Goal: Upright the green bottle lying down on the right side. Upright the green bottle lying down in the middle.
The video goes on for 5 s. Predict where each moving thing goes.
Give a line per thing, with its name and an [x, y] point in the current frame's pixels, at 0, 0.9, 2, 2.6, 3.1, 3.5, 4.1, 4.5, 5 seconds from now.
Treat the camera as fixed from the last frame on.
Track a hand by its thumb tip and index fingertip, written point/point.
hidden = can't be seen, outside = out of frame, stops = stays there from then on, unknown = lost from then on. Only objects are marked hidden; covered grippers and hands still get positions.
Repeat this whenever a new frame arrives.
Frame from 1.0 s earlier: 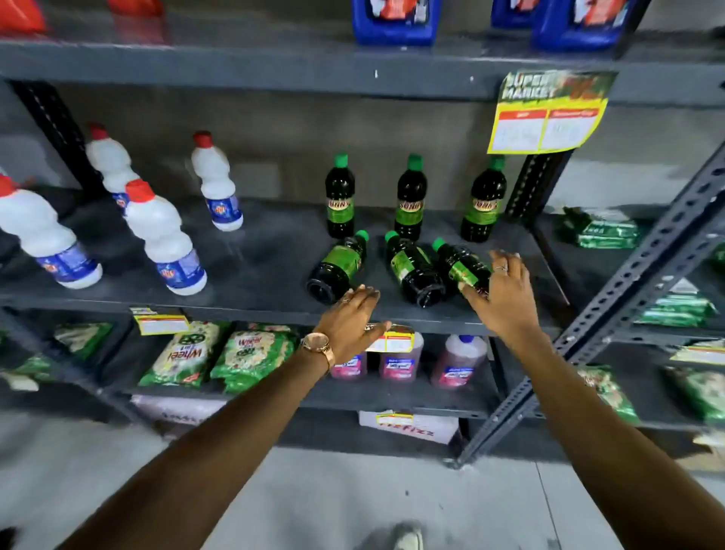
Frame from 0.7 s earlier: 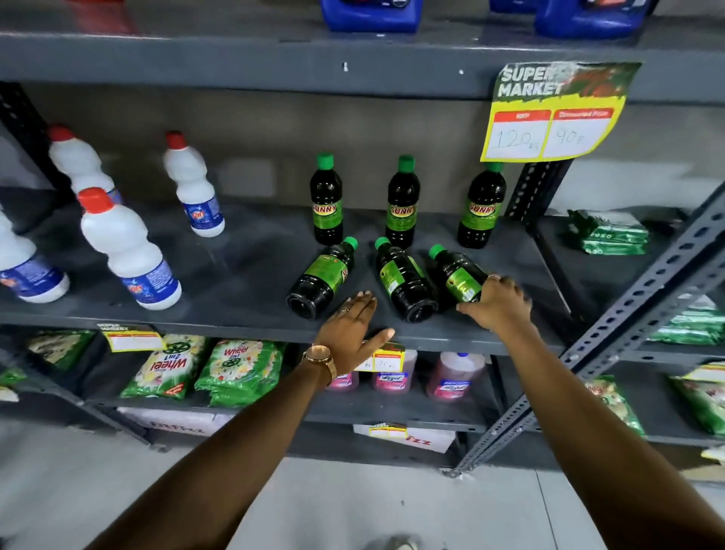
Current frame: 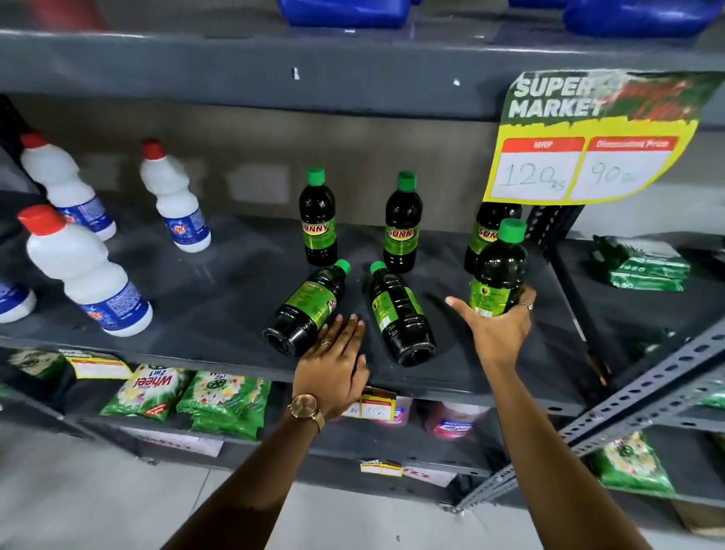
dark bottle with green cap and label: [496, 276] [506, 277] [529, 344] stops
dark bottle with green cap and label: [400, 315] [400, 315] [400, 315] [400, 315] [390, 301] [408, 296] [417, 278] stops
left hand: [361, 358]/[357, 328] [360, 357]/[357, 327] [358, 357]/[358, 333] [364, 370]/[365, 341] [252, 309]/[258, 291] [265, 307]/[263, 280] stops
right hand: [448, 298]/[503, 287] [464, 306]/[516, 292] [480, 373]/[545, 350] [481, 380]/[561, 361] [370, 327]/[415, 308] [377, 309]/[412, 307] [374, 296]/[427, 288] [370, 298]/[428, 294] [375, 302]/[425, 293]

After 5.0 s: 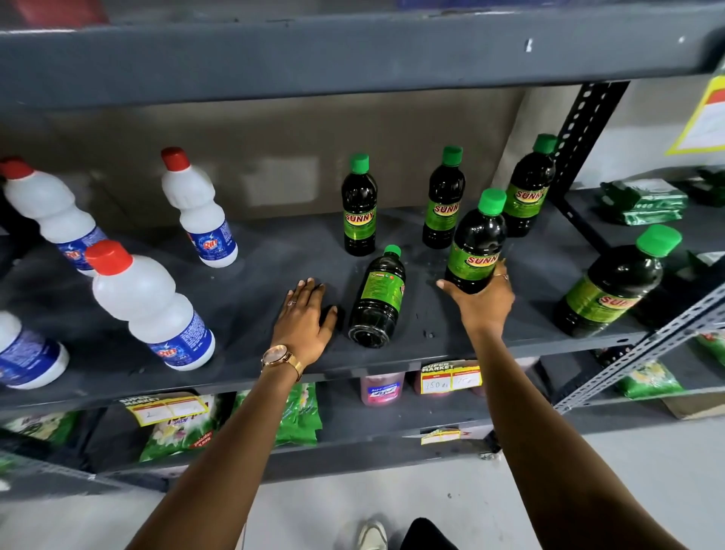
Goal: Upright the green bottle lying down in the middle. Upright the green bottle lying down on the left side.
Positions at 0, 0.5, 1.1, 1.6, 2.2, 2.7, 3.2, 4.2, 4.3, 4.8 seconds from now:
dark bottle with green cap and label: [476, 246] [501, 298] stops
dark bottle with green cap and label: [379, 297] [379, 297] [379, 297] [375, 297] [391, 252] [388, 252] [386, 261] [380, 305] stops
left hand: [330, 307]/[320, 284] [330, 308]/[320, 285] [330, 307]/[320, 283] [331, 313]/[321, 284] [331, 312]/[317, 281] [331, 312]/[319, 282] [330, 313]/[318, 283] [328, 321]/[316, 295] [330, 320]/[318, 295] [328, 326]/[306, 301]
right hand: [440, 279]/[483, 262] [461, 330]/[497, 311] [463, 348]/[517, 334] [348, 281]/[381, 302] [360, 277]/[404, 247] [356, 291]/[394, 260] [362, 308]/[388, 279] [371, 362]/[395, 305] [371, 363]/[394, 303] [382, 368]/[405, 306]

